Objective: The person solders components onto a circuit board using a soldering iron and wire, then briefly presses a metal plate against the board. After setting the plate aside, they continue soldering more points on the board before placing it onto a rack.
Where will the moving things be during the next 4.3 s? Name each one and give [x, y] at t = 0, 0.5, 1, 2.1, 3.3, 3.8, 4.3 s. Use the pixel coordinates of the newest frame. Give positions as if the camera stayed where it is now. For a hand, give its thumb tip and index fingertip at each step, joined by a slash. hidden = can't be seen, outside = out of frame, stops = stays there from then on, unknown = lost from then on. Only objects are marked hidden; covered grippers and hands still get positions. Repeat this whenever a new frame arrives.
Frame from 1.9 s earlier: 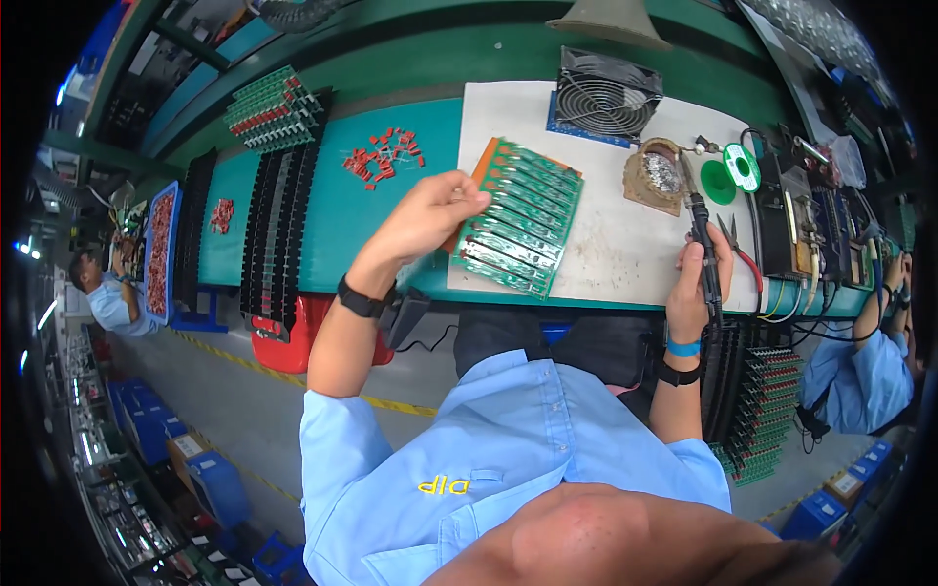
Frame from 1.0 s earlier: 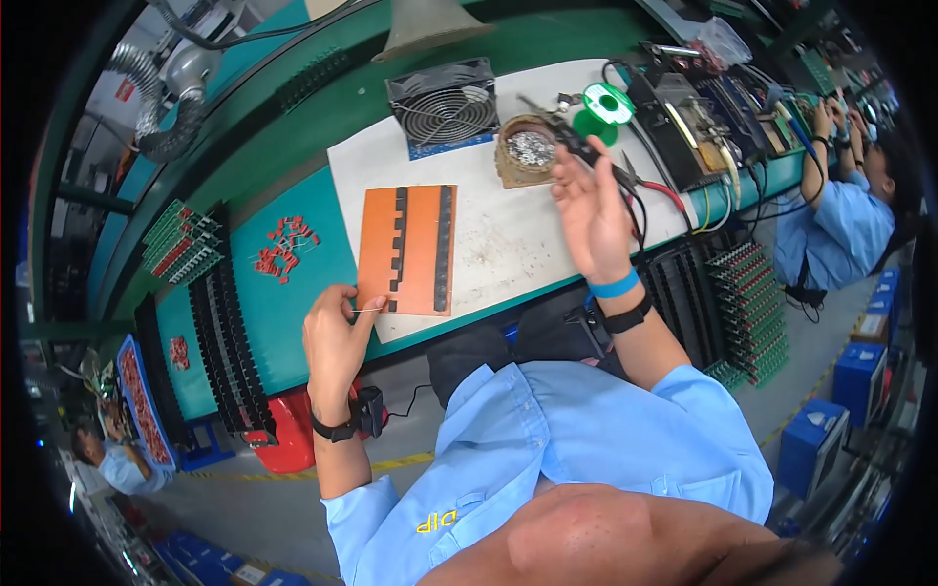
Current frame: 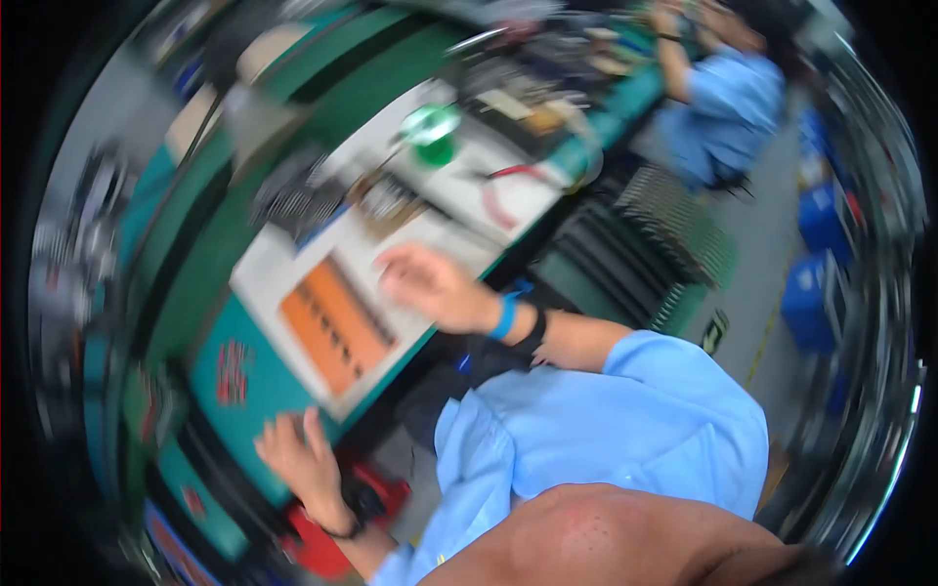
green circuit board panel: [163, 409] [163, 409] [162, 408] [158, 410] [345, 412] [344, 421] [345, 410]
orange and silver metal plate: [337, 325] [337, 325] [337, 325] [340, 313] [380, 270] [374, 276] [388, 296]
short piece of solder wire: [294, 401] [264, 405] [240, 415] stops
left hand: [313, 411]/[305, 426] [291, 413]/[250, 414] [168, 424]/[140, 424] [133, 418]/[130, 411] [335, 468]/[332, 460] [345, 469]/[338, 463] [331, 463]/[323, 453]
right hand: [391, 290]/[379, 266] [414, 283]/[402, 257] [415, 274]/[404, 251] [347, 394]/[318, 365] [381, 316]/[350, 295] [406, 306]/[372, 296] [422, 332]/[384, 316]

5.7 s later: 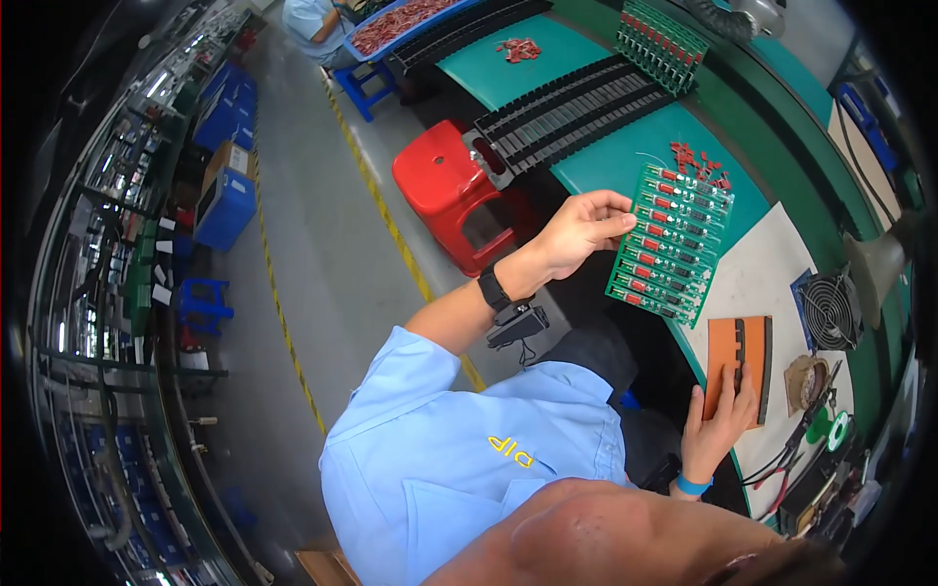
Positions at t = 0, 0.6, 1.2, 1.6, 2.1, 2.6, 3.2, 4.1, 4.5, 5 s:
green circuit board panel: [671, 245] [677, 249] [695, 304] [703, 331] [717, 331] [719, 337] [712, 326] [742, 357] [716, 363] [736, 335]
orange and silver metal plate: [737, 369] [740, 389] [751, 385] [732, 354] [745, 356] [746, 363] [741, 373] [717, 399] [674, 396] [693, 354]
left hand: [631, 217]/[637, 213] [639, 227]/[644, 220] [668, 277]/[675, 267] [685, 311]/[694, 301] [706, 314]/[712, 304] [706, 322]/[715, 310] [713, 355]/[707, 321] [758, 263]/[744, 313] [720, 335]/[726, 314] [728, 320]/[755, 292]
right hand: [707, 389]/[732, 365] [727, 432]/[744, 406] [757, 408]/[785, 386] [729, 369]/[771, 351] [738, 369]/[773, 354] [739, 374]/[776, 359] [728, 389]/[763, 375] [745, 407]/[759, 407] [684, 412]/[713, 401] [684, 376]/[721, 363]

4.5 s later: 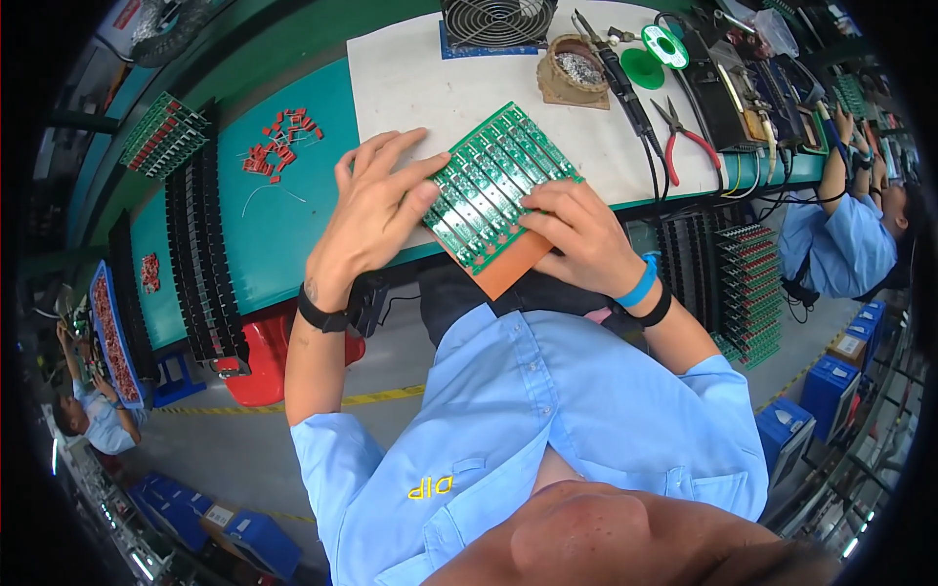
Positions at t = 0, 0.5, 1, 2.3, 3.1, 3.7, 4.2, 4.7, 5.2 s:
green circuit board panel: [495, 188] [476, 147] [466, 142] stops
orange and silver metal plate: [509, 258] [472, 215] [513, 210] stops
black soldering iron: [617, 78] [617, 78] [617, 78] [621, 173] [655, 139] [628, 138] [624, 137] [624, 138] [633, 139]
short piece of solder wire: [270, 186] [270, 186] hidden [550, 240] [479, 163] [488, 159] [493, 159] [496, 157] [486, 163]
left hand: [446, 195]/[438, 163] [448, 161]/[432, 110] [292, 207]/[296, 187] [544, 241]/[544, 229] [494, 146]/[492, 143] [499, 139]/[498, 135] [502, 140]/[504, 135] [502, 139]/[503, 134] [496, 145]/[497, 140]
right hand: [533, 252]/[532, 217] [488, 241]/[489, 193] [622, 144]/[596, 126] [576, 235]/[619, 176] [670, 172]/[657, 142] [640, 164]/[630, 146] [634, 167]/[628, 147] [632, 169]/[627, 146] [640, 173]/[635, 149]

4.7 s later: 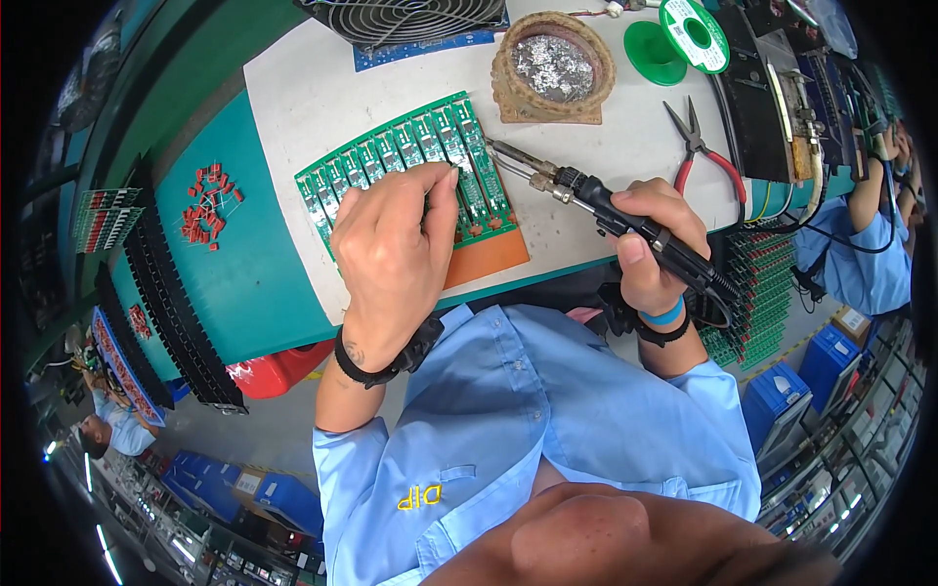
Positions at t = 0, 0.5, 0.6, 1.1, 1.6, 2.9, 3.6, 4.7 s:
black soldering iron: [610, 209] [623, 216] [615, 225] [593, 222] [590, 223] [587, 221] [628, 168] [562, 228]
short piece of solder wire: [457, 166] [444, 175] [441, 177] [438, 173] [441, 174] [445, 171] [422, 182] [435, 171]
left hand: [444, 183]/[443, 181] [435, 193]/[433, 193] [433, 193]/[428, 194] [430, 188]/[426, 189] [430, 191]/[428, 189] [436, 188]/[432, 189] [415, 200]/[413, 199] [426, 188]/[422, 186]
right hand: [619, 240]/[619, 191] [628, 249]/[630, 200] [621, 256]/[623, 205] [593, 253]/[597, 203] [591, 254]/[595, 203] [593, 251]/[605, 206] [654, 224]/[663, 174] [571, 260]/[577, 209]

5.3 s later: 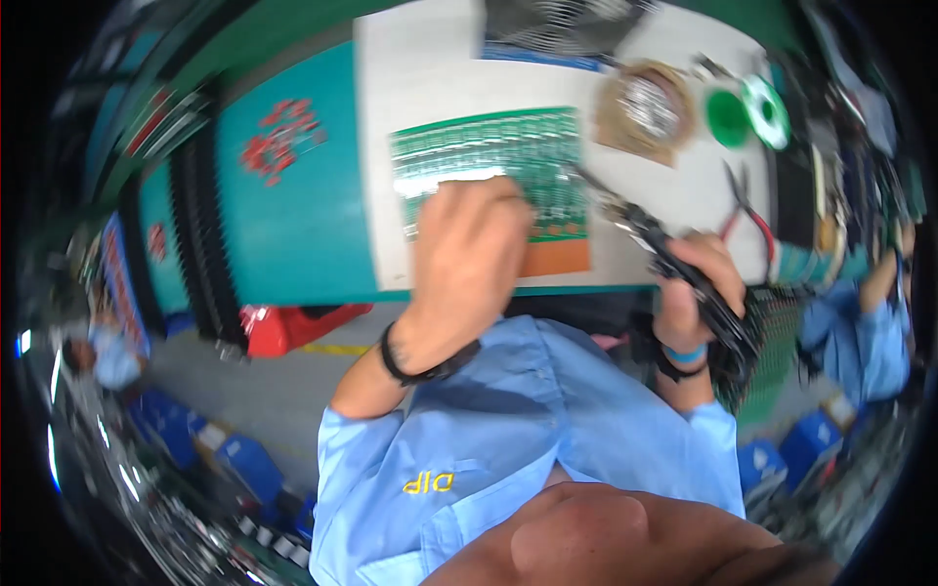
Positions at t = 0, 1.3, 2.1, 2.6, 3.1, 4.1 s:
black soldering iron: [657, 242] [659, 271] [623, 245] [625, 246] [629, 247] [606, 243]
short piece of solder wire: hidden [457, 211] [468, 199] [472, 197] [468, 198] [459, 199]
left hand: [515, 223]/[524, 216] [458, 216]/[452, 220] [463, 204]/[457, 206] [467, 204]/[461, 205] unknown
right hand: [667, 291]/[674, 239] [656, 306]/[676, 267] [611, 277]/[626, 239] unknown

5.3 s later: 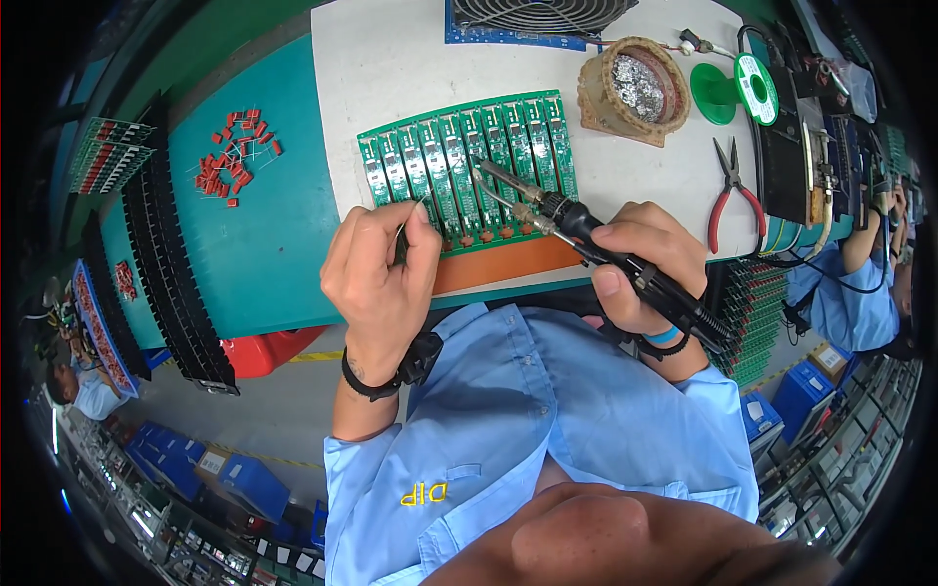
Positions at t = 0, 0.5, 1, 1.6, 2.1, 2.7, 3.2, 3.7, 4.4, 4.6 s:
black soldering iron: [595, 236] [591, 234] [586, 231] [570, 232] [567, 229] [558, 236] [546, 233] [544, 233] [531, 236] [527, 233]
short piece of solder wire: [419, 204] [422, 200] [418, 204] [410, 202] [414, 200] [393, 207] [397, 202] [402, 200] [382, 205] [386, 202]
left hand: [416, 212]/[409, 216] [419, 207]/[412, 211] [414, 213]/[408, 217] [406, 211]/[398, 215] [412, 210]/[403, 211] [391, 215]/[382, 219] [397, 212]/[388, 213] [399, 211]/[390, 213] [380, 215]/[370, 219] [384, 213]/[373, 216]

